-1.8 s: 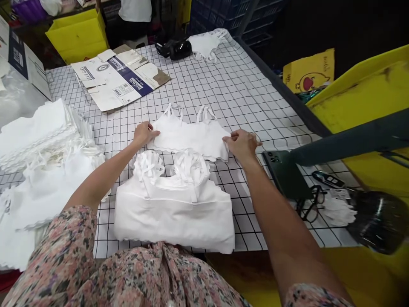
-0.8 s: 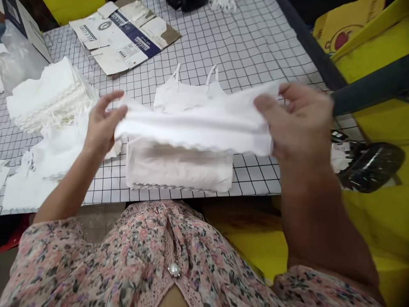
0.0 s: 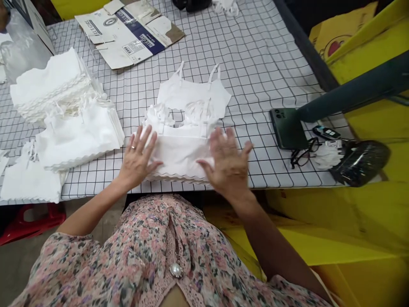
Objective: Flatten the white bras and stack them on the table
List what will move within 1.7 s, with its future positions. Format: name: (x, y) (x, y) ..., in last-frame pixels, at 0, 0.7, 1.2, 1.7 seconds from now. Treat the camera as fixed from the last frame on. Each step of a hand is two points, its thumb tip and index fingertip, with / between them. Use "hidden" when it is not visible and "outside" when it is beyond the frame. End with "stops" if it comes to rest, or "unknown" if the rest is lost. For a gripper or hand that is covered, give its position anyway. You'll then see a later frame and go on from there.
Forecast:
white bra: (182, 153) (176, 163) (176, 163) hidden
white bra: (194, 96) (188, 95) (195, 86) (191, 133)
left hand: (159, 159)/(155, 133) (162, 93)/(155, 90) (167, 82)/(160, 77) (140, 117)/(139, 118)
right hand: (200, 155)/(209, 133) (216, 85)/(226, 91) (231, 72)/(236, 71) (230, 119)/(236, 121)

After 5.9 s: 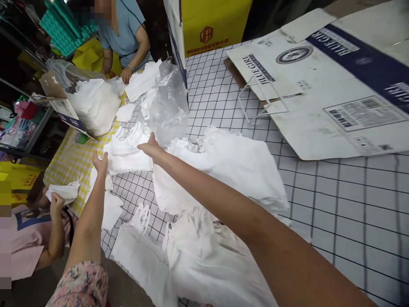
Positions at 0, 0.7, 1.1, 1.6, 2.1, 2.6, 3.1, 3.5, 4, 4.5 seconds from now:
left hand: (108, 153)/(99, 150) outside outside outside outside outside outside outside unknown

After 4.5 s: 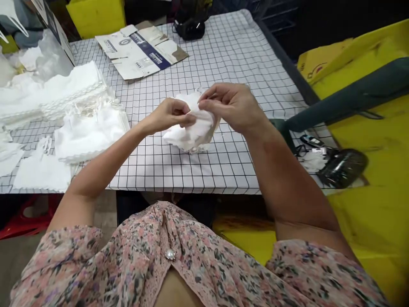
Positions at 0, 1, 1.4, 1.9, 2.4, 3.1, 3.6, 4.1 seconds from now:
loose pile of white bras: (189, 132) (193, 112) (188, 115) (188, 115) (188, 115) (188, 115) (188, 115) (198, 106)
white bra: (199, 121) (148, 172) (152, 174) (172, 165) (169, 139) (167, 162) (171, 167) (174, 170)
left hand: (197, 120)/(192, 114) (126, 166)/(124, 160) (144, 166)/(144, 159) (168, 170)/(169, 153) (129, 128)/(131, 127) (143, 168)/(135, 160) (146, 153)/(143, 151) (156, 143)/(153, 144)
right hand: (193, 110)/(200, 108) (189, 133)/(187, 124) (162, 173)/(157, 162) (162, 164)/(175, 129) (201, 140)/(195, 140) (191, 169)/(197, 168) (198, 147)/(194, 147) (199, 123)/(198, 116)

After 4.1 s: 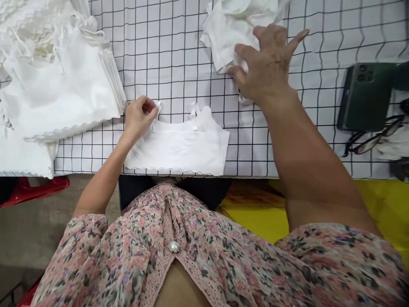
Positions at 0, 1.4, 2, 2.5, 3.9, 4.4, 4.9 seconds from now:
white bra: (179, 147) (182, 146) (176, 146) (179, 147) (180, 145) (181, 144) (182, 139)
left hand: (156, 109)/(152, 110) (152, 134)/(147, 124) (147, 107)/(147, 112) (157, 144)/(155, 121) (131, 164)/(133, 165) (133, 121)/(126, 126) (137, 117)/(133, 119)
right hand: (226, 72)/(226, 57) (211, 72)/(216, 69) (218, 132)/(228, 137) (225, 143)/(227, 149) (225, 159)/(217, 161) (218, 128)/(231, 124) (218, 116)/(228, 113)

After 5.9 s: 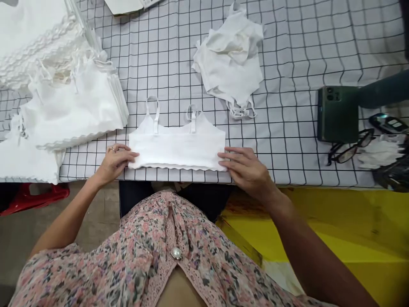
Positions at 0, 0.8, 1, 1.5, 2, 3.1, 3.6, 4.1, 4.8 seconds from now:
loose pile of white bras: (230, 60) (230, 60) (230, 60) (219, 53) (231, 56) (235, 63) stops
white bra: hidden hidden hidden hidden (242, 45) hidden (227, 161) (223, 105) (208, 107)
left hand: (126, 158)/(134, 160) (150, 160)/(147, 138) (150, 161)/(147, 138) (149, 159)/(147, 139) (149, 159)/(147, 140) (163, 146)/(160, 128) unknown
right hand: (227, 163)/(216, 164) (208, 79)/(210, 81) (210, 70)/(210, 76) (211, 89)/(211, 93) (227, 60)/(226, 66) unknown

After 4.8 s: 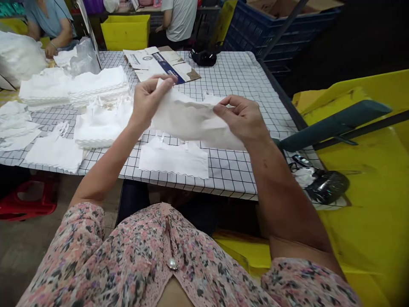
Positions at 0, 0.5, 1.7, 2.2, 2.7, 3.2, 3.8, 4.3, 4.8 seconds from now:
white bra: (195, 118) (183, 159) (192, 119) (180, 152) (180, 154) (179, 159) (179, 155) stops
left hand: (180, 76)/(169, 95) (161, 142)/(157, 141) (151, 124)/(152, 120) (140, 162)/(146, 162) (141, 164)/(145, 167) (162, 170)/(160, 152) (141, 161)/(143, 149) (141, 159)/(145, 153) (141, 160)/(143, 154)

